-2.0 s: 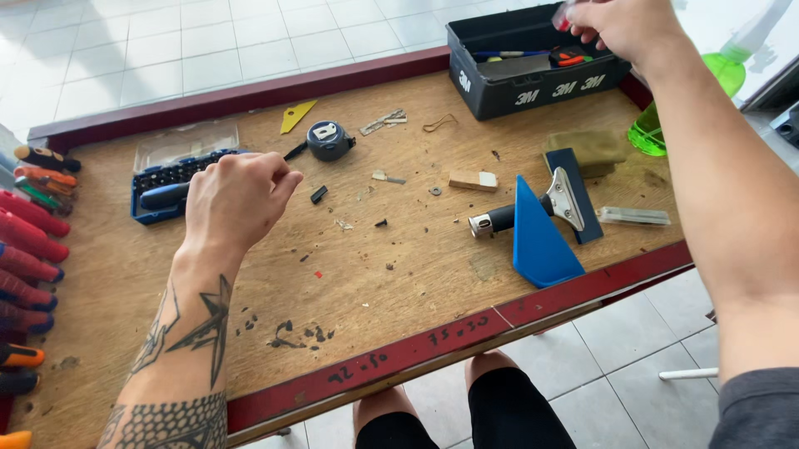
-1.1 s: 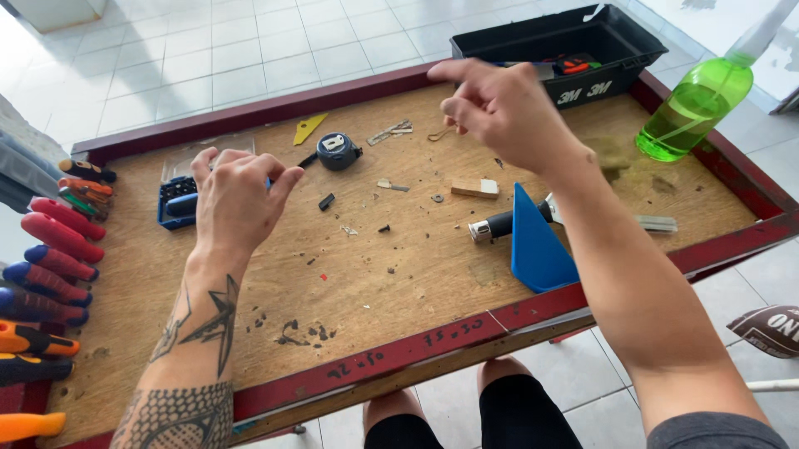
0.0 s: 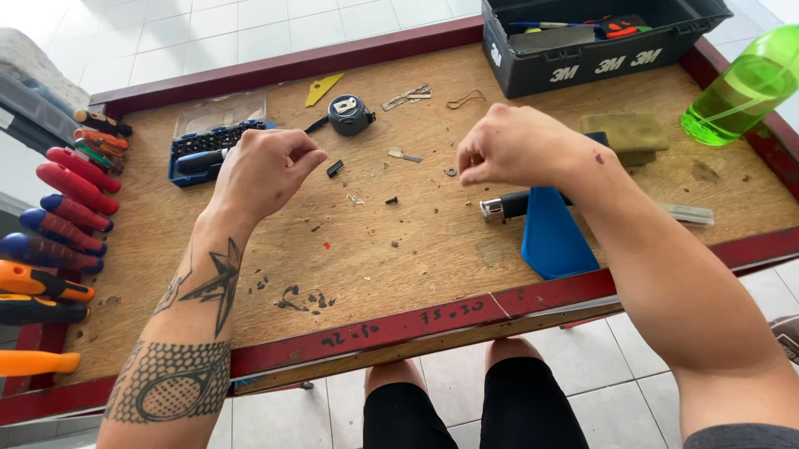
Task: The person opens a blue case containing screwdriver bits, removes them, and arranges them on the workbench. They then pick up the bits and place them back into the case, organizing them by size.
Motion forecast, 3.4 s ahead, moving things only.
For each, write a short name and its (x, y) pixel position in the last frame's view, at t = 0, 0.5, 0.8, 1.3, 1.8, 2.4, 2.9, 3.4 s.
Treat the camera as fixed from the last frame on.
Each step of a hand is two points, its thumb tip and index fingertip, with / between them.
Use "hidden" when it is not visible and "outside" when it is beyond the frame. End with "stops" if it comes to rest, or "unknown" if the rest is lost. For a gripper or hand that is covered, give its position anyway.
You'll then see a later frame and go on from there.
small black screw: (391, 200) (391, 200) (391, 200) (391, 200) (391, 200) (394, 208) (398, 195) (404, 177)
left hand: (318, 158)/(317, 162) (322, 158)/(320, 163) (373, 186)/(378, 168) (382, 195)/(392, 180) (385, 198)/(389, 181) (385, 218)/(391, 207) (398, 198)/(404, 193) (402, 186)/(390, 161)
right hand: (463, 177)/(468, 178) (471, 207)/(475, 207) (465, 202)/(473, 199) (465, 189)/(466, 186) (466, 202)/(469, 201) (459, 196)/(458, 206) (440, 183)/(435, 181) (408, 170)/(407, 166)

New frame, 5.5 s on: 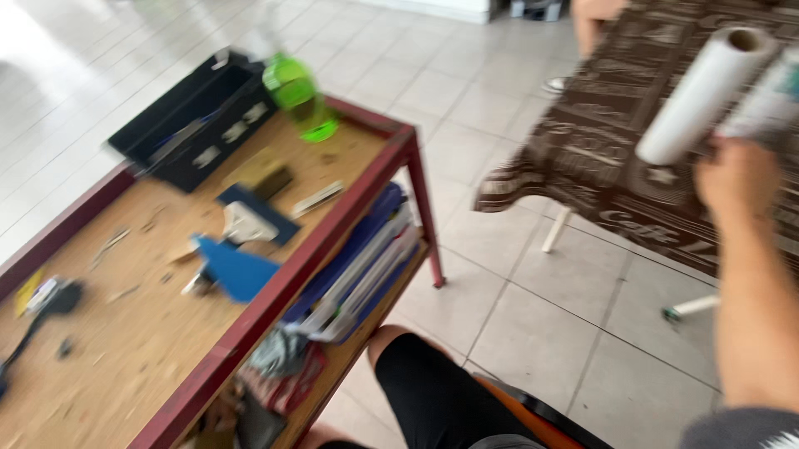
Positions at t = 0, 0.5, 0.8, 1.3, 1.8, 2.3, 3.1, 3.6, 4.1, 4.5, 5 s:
tape measure with black strap: (56, 297) (56, 297) (56, 297) (56, 297) (88, 243) (80, 230) stops
yellow plastic scraper: (27, 289) (27, 289) (27, 289) (27, 289) (27, 289) (27, 289) (55, 278) (76, 268) (61, 278) stops
right hand: (708, 157)/(705, 144) (404, 115)/(402, 111) (193, 233)/(187, 223) (204, 316)/(201, 309) (169, 250)/(181, 254) (121, 286)/(129, 281) (144, 229)/(156, 230) (128, 220)/(136, 225) (97, 235)/(120, 231) (87, 228)/(99, 225) (91, 263)/(106, 258)

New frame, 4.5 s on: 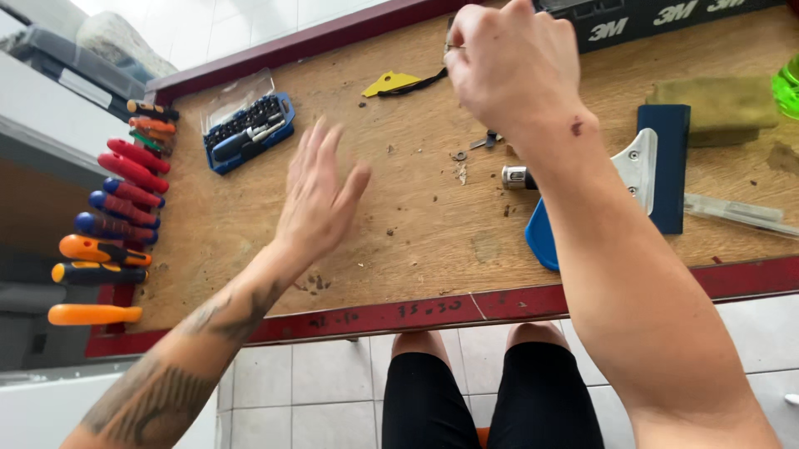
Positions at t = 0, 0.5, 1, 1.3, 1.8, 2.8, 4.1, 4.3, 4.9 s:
blue bit case with clear lid: (247, 125) (247, 125) (300, 117) (349, 126) (359, 145) (329, 135) (295, 111) (337, 113) (318, 100)
blue and black bit driver handle: (236, 145) (236, 145) (236, 145) (236, 145) (328, 175) (305, 164) (364, 138) stops
left hand: (381, 164)/(360, 128) (427, 134)/(430, 117) (250, 113)/(241, 124) (313, 130)/(289, 115) (312, 142)/(308, 127) (284, 101)/(289, 113) (248, 102)/(259, 106) (310, 120)/(316, 108) (283, 104)/(311, 86)
right hand: (449, 51)/(458, 52) (425, 93)/(434, 93) (411, 146)/(413, 143) (380, 153)/(377, 134) (355, 178)/(356, 158) (341, 170)/(339, 146) (327, 130)/(332, 124) (347, 107)/(340, 115) (379, 134)/(378, 119)

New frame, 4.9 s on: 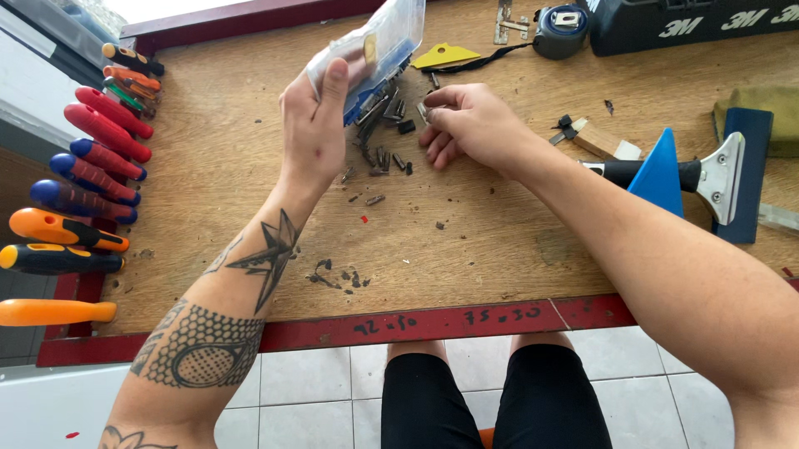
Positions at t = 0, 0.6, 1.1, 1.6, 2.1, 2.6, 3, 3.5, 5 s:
blue bit case with clear lid: (375, 69) (393, 80) (386, 90) (348, 92) (411, 155) stops
left hand: (346, 66)/(366, 51) (357, 64)/(382, 44) (338, 52)/(367, 36) (260, 31)/(296, 38) (367, 100)/(352, 76) (395, 157)/(397, 150) (369, 153)/(381, 152) (308, 141)/(321, 144) (384, 166)/(388, 168)
right hand: (427, 119)/(419, 101) (387, 121)/(391, 135) (399, 110)/(407, 115) (406, 99)/(398, 78) (437, 146)/(438, 142) (440, 138)/(446, 146) (466, 101)/(468, 106) (445, 145)/(437, 137) (474, 110)/(478, 115)

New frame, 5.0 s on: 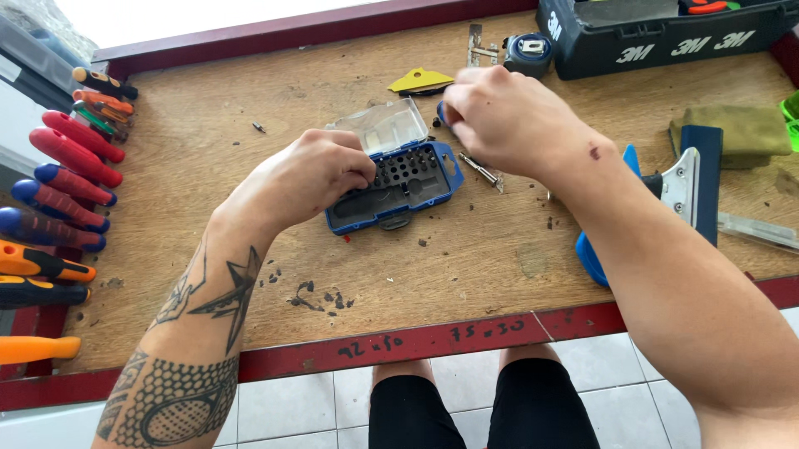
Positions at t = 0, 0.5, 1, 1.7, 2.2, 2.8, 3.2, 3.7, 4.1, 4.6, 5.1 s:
left hand: (365, 186)/(369, 188) (362, 189)/(363, 190) (334, 165)/(343, 167) (356, 175)/(366, 169) (364, 176)/(362, 176) (362, 170)/(362, 171) (357, 168)/(354, 166) (358, 156)/(358, 158) (281, 152)/(287, 155) (349, 154)/(360, 143) (364, 177)/(373, 176)
right hand: (450, 130)/(454, 135) (439, 164)/(442, 161) (433, 162)/(437, 163) (434, 162)/(439, 160) (431, 155)/(437, 158) (459, 137)/(469, 145) (424, 163)/(425, 163) (426, 159)/(424, 163) (430, 146)/(432, 155) (431, 146)/(430, 151) (419, 154)/(424, 156)

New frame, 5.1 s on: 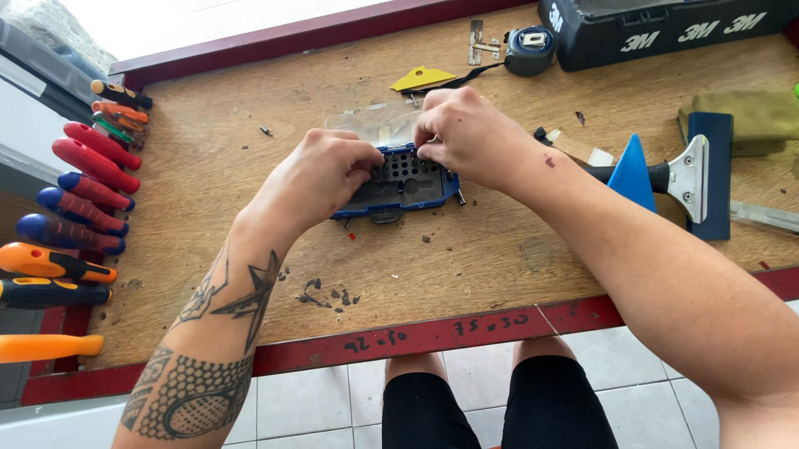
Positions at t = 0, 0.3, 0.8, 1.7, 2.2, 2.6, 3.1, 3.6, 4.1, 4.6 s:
left hand: (367, 176)/(375, 174) (369, 171)/(374, 173) (376, 178)/(375, 177) (368, 164)/(378, 157) (382, 184)/(381, 185) (318, 138)/(320, 137) (365, 157)/(384, 161) (376, 162)/(380, 168) (381, 163)/(383, 161) (381, 153)/(383, 158)
right hand: (420, 152)/(425, 153) (424, 131)/(432, 135) (427, 156)/(425, 158) (469, 140)/(485, 147) (422, 175)/(427, 175) (420, 153)/(433, 150) (424, 158)/(408, 162) (418, 146)/(412, 154) (418, 144)/(420, 145) (413, 140)/(413, 145)

